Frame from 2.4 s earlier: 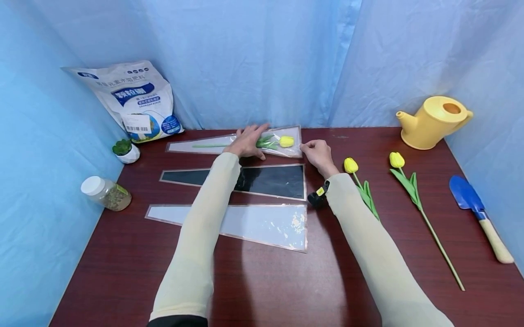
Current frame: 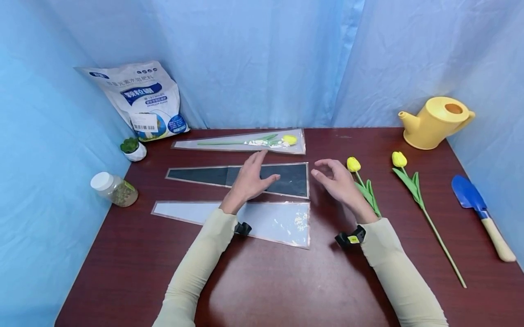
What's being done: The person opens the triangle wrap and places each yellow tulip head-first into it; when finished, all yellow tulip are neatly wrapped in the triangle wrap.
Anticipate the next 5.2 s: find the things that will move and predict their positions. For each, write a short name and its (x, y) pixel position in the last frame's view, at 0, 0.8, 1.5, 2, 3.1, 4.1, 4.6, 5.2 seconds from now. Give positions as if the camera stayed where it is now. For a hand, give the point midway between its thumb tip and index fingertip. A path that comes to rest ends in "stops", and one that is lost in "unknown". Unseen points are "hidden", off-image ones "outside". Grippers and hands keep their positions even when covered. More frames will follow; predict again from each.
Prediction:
left hand: (277, 162) (299, 179) (299, 180) unknown
right hand: (318, 168) (312, 180) (311, 181) (310, 180) (308, 167) (306, 162) (305, 164) (299, 164)

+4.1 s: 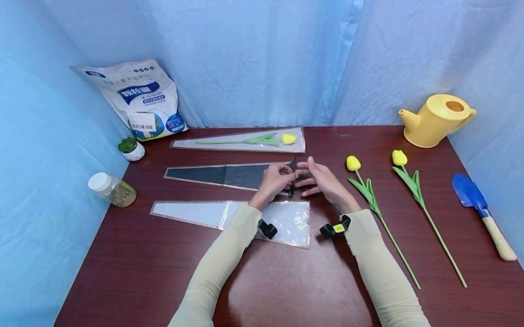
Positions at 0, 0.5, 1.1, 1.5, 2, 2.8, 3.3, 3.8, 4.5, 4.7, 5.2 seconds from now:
right hand: (306, 161) (305, 163) (298, 163) (299, 164) (302, 165) (305, 171) (309, 176) (309, 175) (336, 171) (349, 173) (373, 178)

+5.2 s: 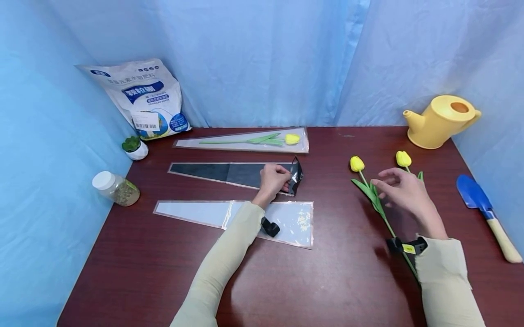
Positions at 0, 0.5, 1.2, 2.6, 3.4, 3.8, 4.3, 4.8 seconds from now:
yellow tulip: (428, 209) (428, 209) (428, 209) (430, 209) (432, 206) (432, 202) (426, 192) (421, 185)
right hand: (377, 178) (403, 184) (437, 198) (439, 222) (439, 220) (435, 214) (426, 205) (417, 197)

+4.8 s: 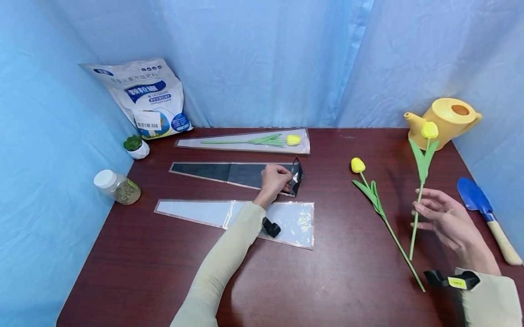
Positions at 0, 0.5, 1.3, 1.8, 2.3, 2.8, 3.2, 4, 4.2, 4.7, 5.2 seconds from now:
yellow tulip: (422, 186) (416, 179) (410, 170) (406, 165) (404, 159) (403, 158) (402, 159) (375, 154) (370, 154) stops
right hand: (418, 199) (410, 190) (396, 176) (391, 170) (389, 162) (387, 160) (385, 160) (359, 156) (354, 156) (354, 158) (350, 157)

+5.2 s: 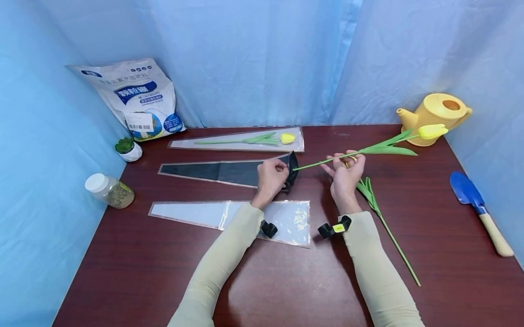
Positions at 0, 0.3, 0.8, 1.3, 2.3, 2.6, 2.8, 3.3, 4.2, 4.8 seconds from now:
yellow tulip: (360, 152) (352, 153) (348, 153) (339, 153) (335, 155) (327, 157) (320, 158) (317, 159) (304, 161) (296, 161)
right hand: (344, 154) (338, 154) (339, 153) (337, 151) (338, 150) (336, 152) (333, 151) (336, 151) (327, 152) (330, 157)

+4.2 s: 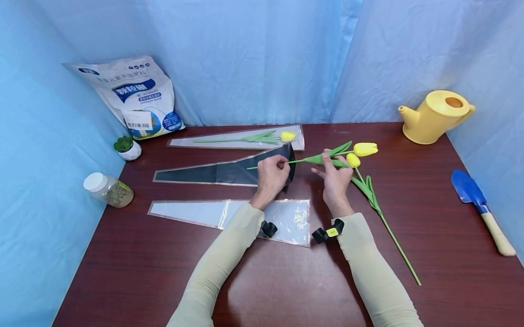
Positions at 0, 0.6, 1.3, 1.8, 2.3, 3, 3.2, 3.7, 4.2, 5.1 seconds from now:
black triangle wrap: (237, 172) (237, 171) (236, 171) (237, 171) (237, 171) (238, 173) (239, 172) (241, 173) (245, 172) (257, 167)
yellow tulip: (304, 160) (296, 160) (288, 161) (284, 162) (282, 162) (271, 165) (269, 165) (266, 167) (270, 164) (283, 159)
right hand: (327, 150) (331, 155) (321, 157) (323, 157) (325, 156) (314, 159) (312, 160) (308, 160) (312, 159) (326, 153)

